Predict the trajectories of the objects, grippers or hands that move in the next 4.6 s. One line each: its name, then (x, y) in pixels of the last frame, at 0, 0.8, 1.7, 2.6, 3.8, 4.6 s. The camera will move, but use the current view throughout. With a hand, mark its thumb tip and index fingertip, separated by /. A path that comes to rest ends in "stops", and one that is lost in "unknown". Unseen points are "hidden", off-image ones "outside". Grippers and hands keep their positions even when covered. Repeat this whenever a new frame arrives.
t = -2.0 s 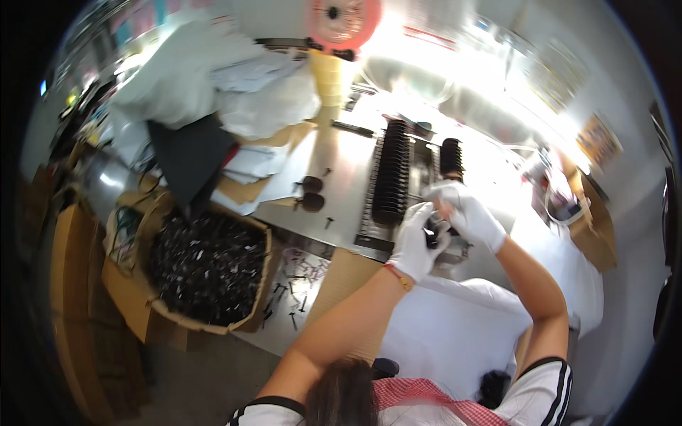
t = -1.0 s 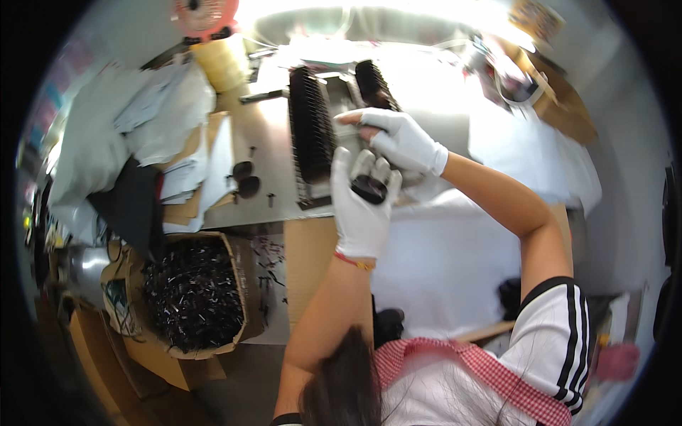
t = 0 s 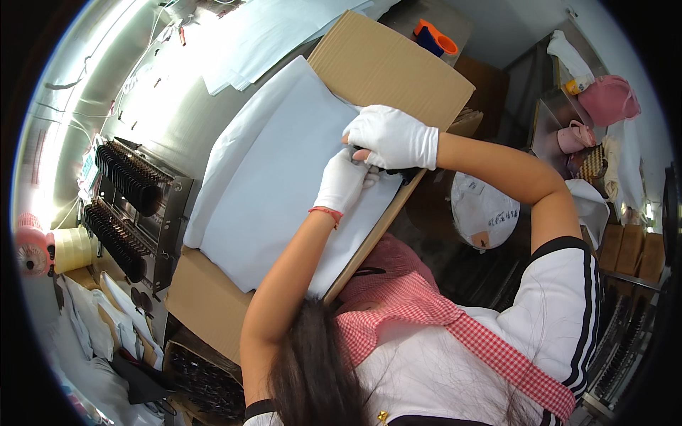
stack of dark lenses: (343, 139) (388, 136) stops
stack of dark lenses: (114, 242) (114, 242) (102, 247) (154, 251) (148, 249) (134, 283)
left hand: (370, 162)/(370, 162) (138, 280)/(110, 276) (136, 269)/(137, 270) (121, 246)/(113, 246) (104, 228)/(83, 223) (114, 294)/(106, 267)
right hand: (357, 157)/(354, 144) (254, 262)/(232, 243) (156, 276)/(150, 264) (155, 271)/(143, 264) (146, 269)/(140, 263) (137, 310)/(110, 288)

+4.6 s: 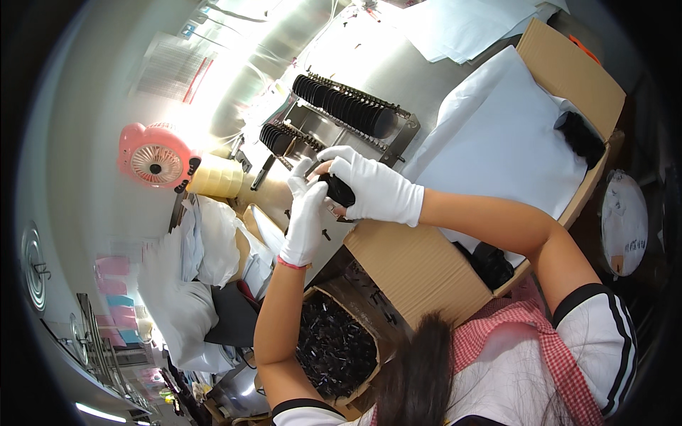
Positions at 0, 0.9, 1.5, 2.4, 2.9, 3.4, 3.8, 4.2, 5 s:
stack of dark lenses: (338, 190) (376, 364) (351, 318) (356, 171) (354, 167) (372, 187) (447, 222) (488, 222) (476, 245)
left hand: (323, 181)/(312, 162) (366, 353)/(379, 340) (348, 323)/(351, 304) (287, 136)/(271, 120) (268, 129)/(259, 112) (359, 163)/(371, 165) (465, 209)/(465, 186) (495, 243)/(491, 220) (458, 206)/(455, 200)
right hand: (340, 210)/(323, 173) (353, 354)/(344, 352) (359, 330)/(327, 318) (361, 178)/(350, 166) (357, 175)/(347, 158) (380, 214)/(364, 158) (455, 262)/(449, 175) (498, 221)/(487, 207) (482, 229)/(475, 199)

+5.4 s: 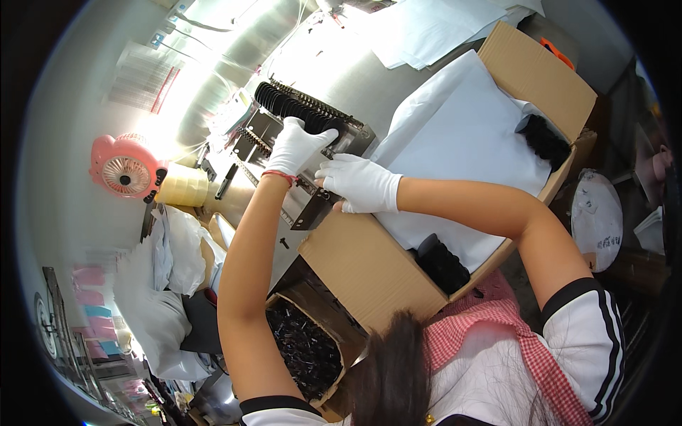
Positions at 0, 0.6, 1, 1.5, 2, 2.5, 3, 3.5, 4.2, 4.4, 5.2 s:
stack of dark lenses: (290, 109) (295, 105) (324, 174) (329, 150) (324, 135) (307, 138) (305, 144) (305, 141) (375, 216) (403, 220) (437, 262)
left hand: (335, 133)/(297, 126) (338, 116)/(341, 124) (328, 161)/(327, 157) (310, 112)/(289, 109) (297, 122)/(289, 120) (268, 108)/(248, 89) (289, 91)/(279, 90) (261, 93)/(255, 84) (371, 191)/(379, 176) (419, 232)/(417, 210) (418, 234)/(415, 230)
right hand: (340, 207)/(321, 183) (340, 208)/(318, 181) (318, 196)/(312, 126) (329, 162)/(315, 145) (314, 154)/(309, 120) (312, 145)/(292, 127) (310, 144)/(299, 139) (308, 142)/(299, 130) (378, 238)/(362, 181) (430, 242)/(419, 186) (346, 196)/(340, 186)

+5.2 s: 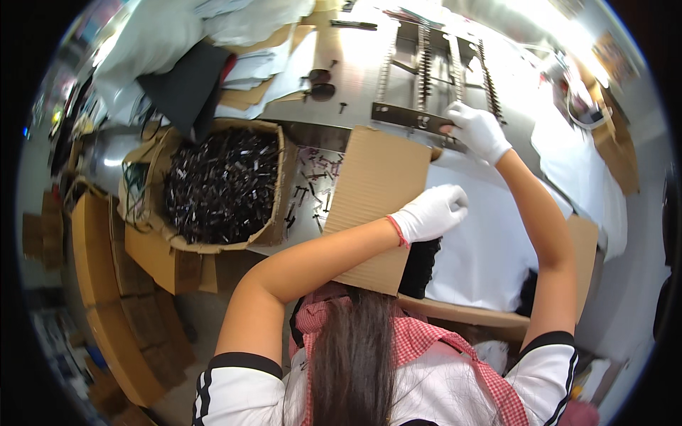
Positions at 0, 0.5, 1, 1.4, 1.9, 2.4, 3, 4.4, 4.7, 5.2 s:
metal lens rack: (437, 80) (410, 66) (210, 104) (186, 148) (200, 161) (360, 154) (533, 257) hidden hidden hidden
thin metal rods: hidden hidden (323, 134) (387, 113) (447, 100) (612, 260) hidden hidden hidden hidden
left hand: (459, 208)/(457, 204) (353, 84)/(302, 9) (179, 135)/(157, 88) (162, 170)/(153, 127) (169, 170)/(175, 127) (340, 168)/(391, 97) (532, 290)/(590, 284) (351, 336)/(359, 337) (354, 323)/(367, 325) (323, 332)/(333, 319)
right hand: (446, 127)/(452, 118) (542, 69)/(498, 63) (351, 110)/(350, 117) (285, 87)/(286, 95) (511, 97)/(500, 94) (633, 299)/(632, 296) (536, 332)/(567, 318) (400, 403)/(401, 402) outside outside

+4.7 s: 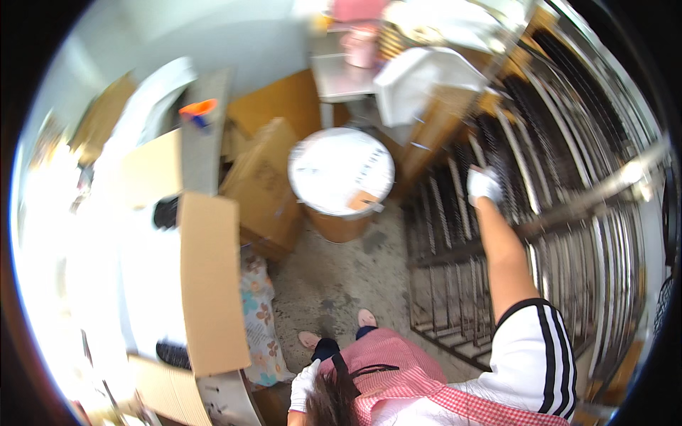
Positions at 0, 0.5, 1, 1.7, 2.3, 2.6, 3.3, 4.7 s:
metal rack with rows of dark lenses: hidden hidden hidden (106, 409) (74, 359) (79, 354) (105, 332) (127, 420)
left hand: (317, 377)/(317, 361) (326, 410)/(316, 399) (330, 419)/(324, 409) unknown
right hand: (474, 170)/(482, 174) (484, 166)/(484, 175) (454, 188)/(459, 203) (112, 323)/(95, 318) unknown

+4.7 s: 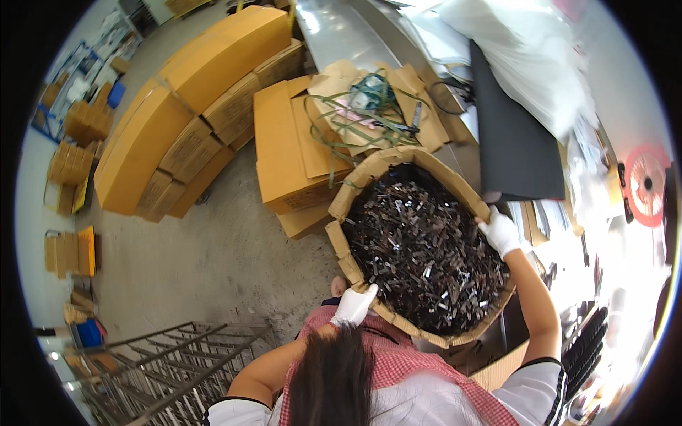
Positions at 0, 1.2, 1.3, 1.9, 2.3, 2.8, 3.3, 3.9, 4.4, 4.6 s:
cardboard box of black plastic offcuts: (424, 250) (164, 255) (143, 264) (85, 231) (88, 181) (109, 156) (108, 158) (107, 149) stops
green packing strap: hidden hidden hidden hidden hidden (123, 174) (115, 202) (110, 209) (198, 180) (239, 143)
left hand: (375, 284)/(377, 288) (200, 299)/(202, 296) (184, 303)/(180, 298) (89, 268)/(91, 271) (74, 197)/(77, 193) (90, 161)/(96, 158) (88, 180)/(96, 172) (106, 196)/(110, 196) (180, 204)/(180, 211) (227, 183)/(234, 188)
right hand: (478, 219)/(490, 212) (133, 227)/(135, 221) (111, 237)/(114, 230) (81, 204)/(87, 196) (89, 152)/(97, 145) (126, 124)/(128, 122) (124, 213)/(129, 210) (130, 237)/(134, 235) (240, 163)/(242, 170) (290, 77)/(293, 76)

